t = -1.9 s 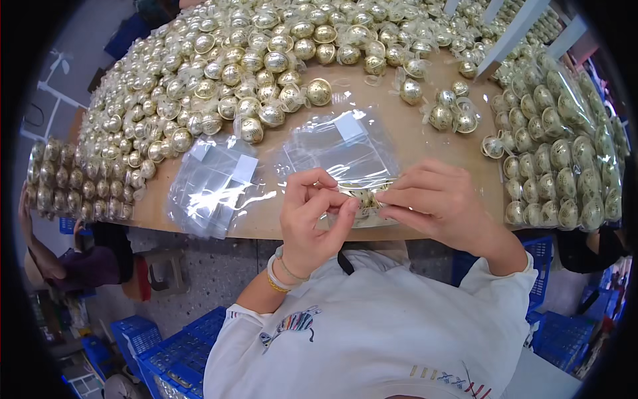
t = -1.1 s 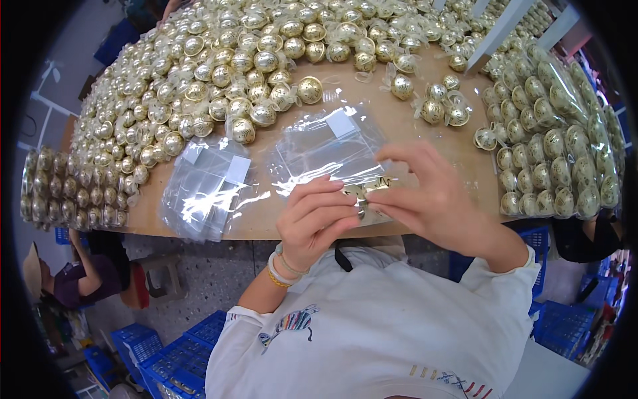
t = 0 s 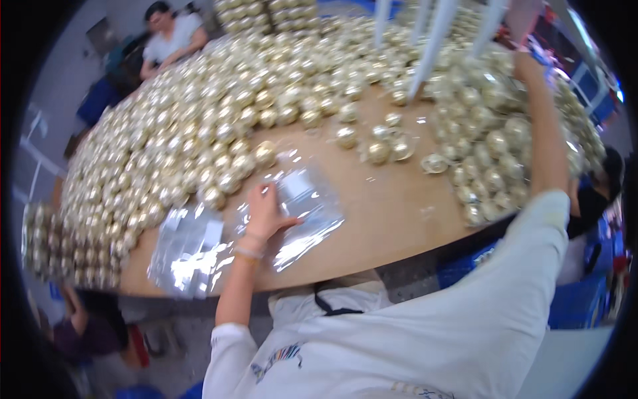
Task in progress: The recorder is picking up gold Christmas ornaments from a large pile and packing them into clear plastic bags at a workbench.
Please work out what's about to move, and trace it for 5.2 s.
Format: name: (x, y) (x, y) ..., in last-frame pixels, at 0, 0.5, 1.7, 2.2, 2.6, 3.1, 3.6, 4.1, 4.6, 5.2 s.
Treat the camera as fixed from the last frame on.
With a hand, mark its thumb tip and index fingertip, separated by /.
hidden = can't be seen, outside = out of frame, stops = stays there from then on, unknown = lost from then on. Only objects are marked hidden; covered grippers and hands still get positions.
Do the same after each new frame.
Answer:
clear plastic ornament package: hidden (292, 214) (300, 213) (300, 220) (298, 233) (300, 230) (299, 230) (302, 228) stops
left hand: (298, 224)/(274, 184) (288, 190)/(278, 190) (331, 180)/(314, 183) (320, 217)/(313, 193) (309, 229)/(305, 203) (315, 277)/(320, 247) (277, 252)/(266, 217) (283, 243)/(282, 231) (306, 222)/(301, 226) (298, 208)/(294, 214)
right hand: (518, 68)/(515, 55) (347, 192)/(333, 183) (338, 216)/(338, 218) (312, 240)/(303, 229) (316, 226)/(316, 205) (394, 218)/(398, 195) (321, 234)/(342, 190) (347, 227)/(353, 221) (343, 230)/(333, 222) (318, 220)/(312, 211)

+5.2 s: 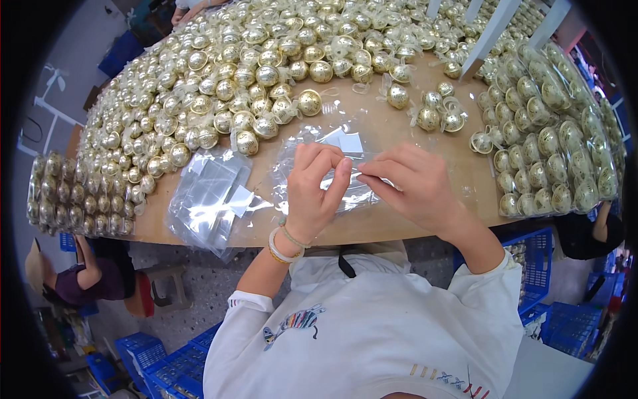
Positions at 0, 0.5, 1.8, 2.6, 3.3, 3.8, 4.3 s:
clear plastic ornament package: (351, 185) (355, 190) (363, 219) (356, 203) (343, 208) (334, 208) (336, 209)
gold ball ornament with ribbon: (429, 119) (429, 119) (346, 217) (310, 196) stops
gold ball ornament with ribbon: (453, 121) (453, 121) (453, 121) (427, 161) hidden hidden hidden
left hand: (345, 163)/(340, 169) (348, 196)/(346, 183) (349, 254)/(346, 188) (350, 235)/(327, 173) (341, 246)/(342, 202) (349, 244)/(347, 199) (353, 244)/(351, 200)
right hand: (367, 180)/(364, 168) (368, 191)/(364, 175) (354, 232)/(344, 203) (426, 177)/(430, 151) (408, 143)/(398, 136) (282, 121)/(284, 98) (284, 86)/(277, 63)

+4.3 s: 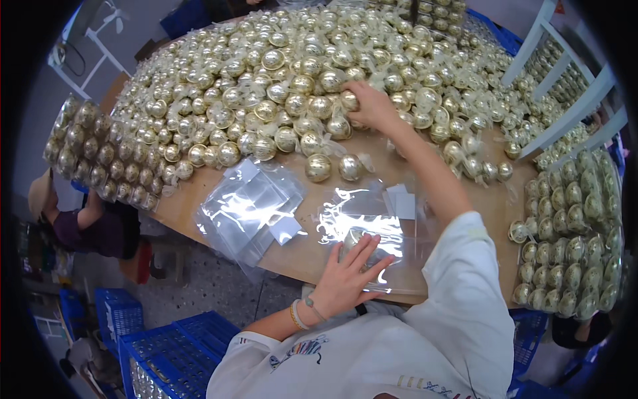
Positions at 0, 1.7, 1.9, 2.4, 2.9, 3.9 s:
gold ball ornament with ribbon: (348, 101) (453, 206) stops
gold ball ornament with ribbon: hidden (405, 146) (405, 146) (431, 265) (372, 274) (372, 274)
right hand: (353, 116)/(351, 90) (412, 263)/(402, 253) (428, 162)/(436, 149) (432, 274)/(446, 248) (418, 265)/(410, 255) (405, 283)/(412, 253)

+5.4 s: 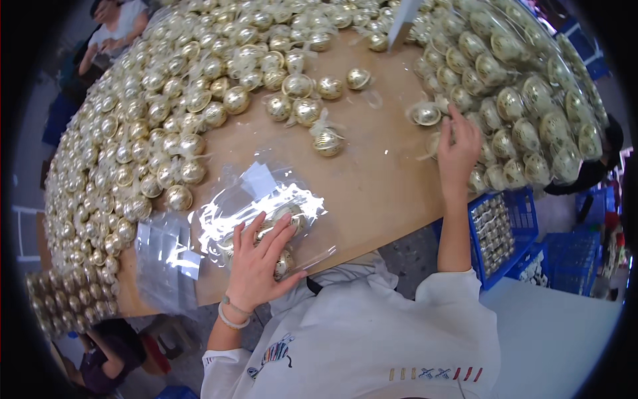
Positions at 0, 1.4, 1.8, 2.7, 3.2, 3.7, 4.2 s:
clear plastic ornament package: (281, 239) (283, 242) (284, 241) (288, 229) (294, 235) (292, 228) (288, 244)
gold ball ornament with ribbon: (291, 223) (291, 223) (284, 225) (270, 228) (274, 242) (274, 234) (270, 245)
gold ball ornament with ribbon: (439, 146) (310, 244) (314, 242) (304, 221) (311, 235) (311, 218) (308, 240)
left hand: (302, 274)/(291, 231) (304, 267)/(293, 222) (305, 269)/(296, 218) (245, 221)/(210, 183) (270, 221)/(283, 205) (241, 194)/(226, 175) (279, 277)/(262, 257)
right hand: (441, 121)/(445, 110) (326, 254)/(303, 232) (337, 241)/(321, 231) (312, 249)/(313, 191) (328, 253)/(326, 200) (319, 247)/(323, 187) (333, 258)/(331, 241)

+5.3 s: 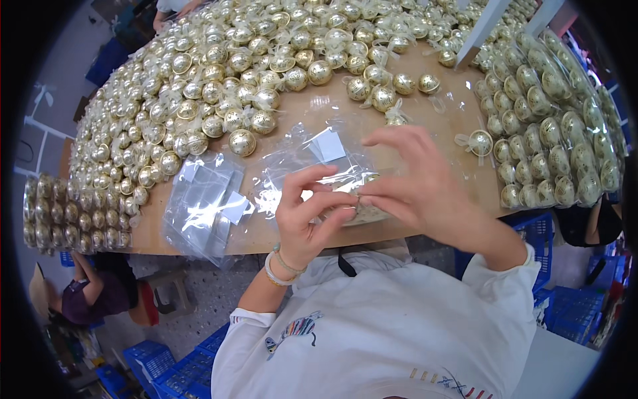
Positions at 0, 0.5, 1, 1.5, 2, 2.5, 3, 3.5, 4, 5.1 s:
clear pack of gold ornaments: (533, 62) (533, 62) (533, 62) (533, 62) (544, 66) (575, 48) (584, 67) stops
clear plastic ornament package: (357, 204) (464, 68) (615, 138) hidden hidden hidden hidden hidden hidden hidden
clear pack of gold ornaments: hidden hidden hidden (605, 170) (605, 170) (605, 170) (605, 170) (592, 164) (575, 73) (569, 69)
clear pack of gold ornaments: hidden hidden hidden hidden (596, 149) (596, 149) (591, 151) (614, 164) (594, 155) (598, 155)
left hand: (356, 213)/(348, 195) (357, 150)/(340, 103) (351, 212)/(355, 178) (472, 150)/(487, 109) (568, 99)/(549, 42) unknown
right hand: (378, 207)/(370, 192) (440, 118)/(481, 70) unknown

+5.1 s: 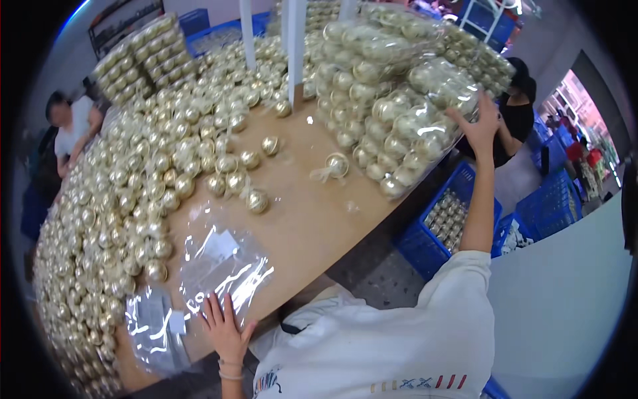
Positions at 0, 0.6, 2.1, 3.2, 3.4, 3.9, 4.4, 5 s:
clear pack of gold ornaments: (446, 87) (455, 70) (460, 68) stops
clear pack of gold ornaments: (411, 125) (411, 125) (479, 48) (469, 51) stops
clear pack of gold ornaments: hidden hidden (404, 137) (411, 136) (376, 21) (370, 20) stops
clear pack of gold ornaments: hidden hidden hidden hidden (401, 147) (397, 156) (394, 163) (435, 93)
right hand: (448, 114)/(474, 93) (461, 104)/(472, 90) (488, 76)/(504, 64) (404, 170)/(425, 150) (384, 59)/(409, 35) (343, 119)/(363, 79) (390, 189)/(404, 172) (412, 159)/(437, 136)

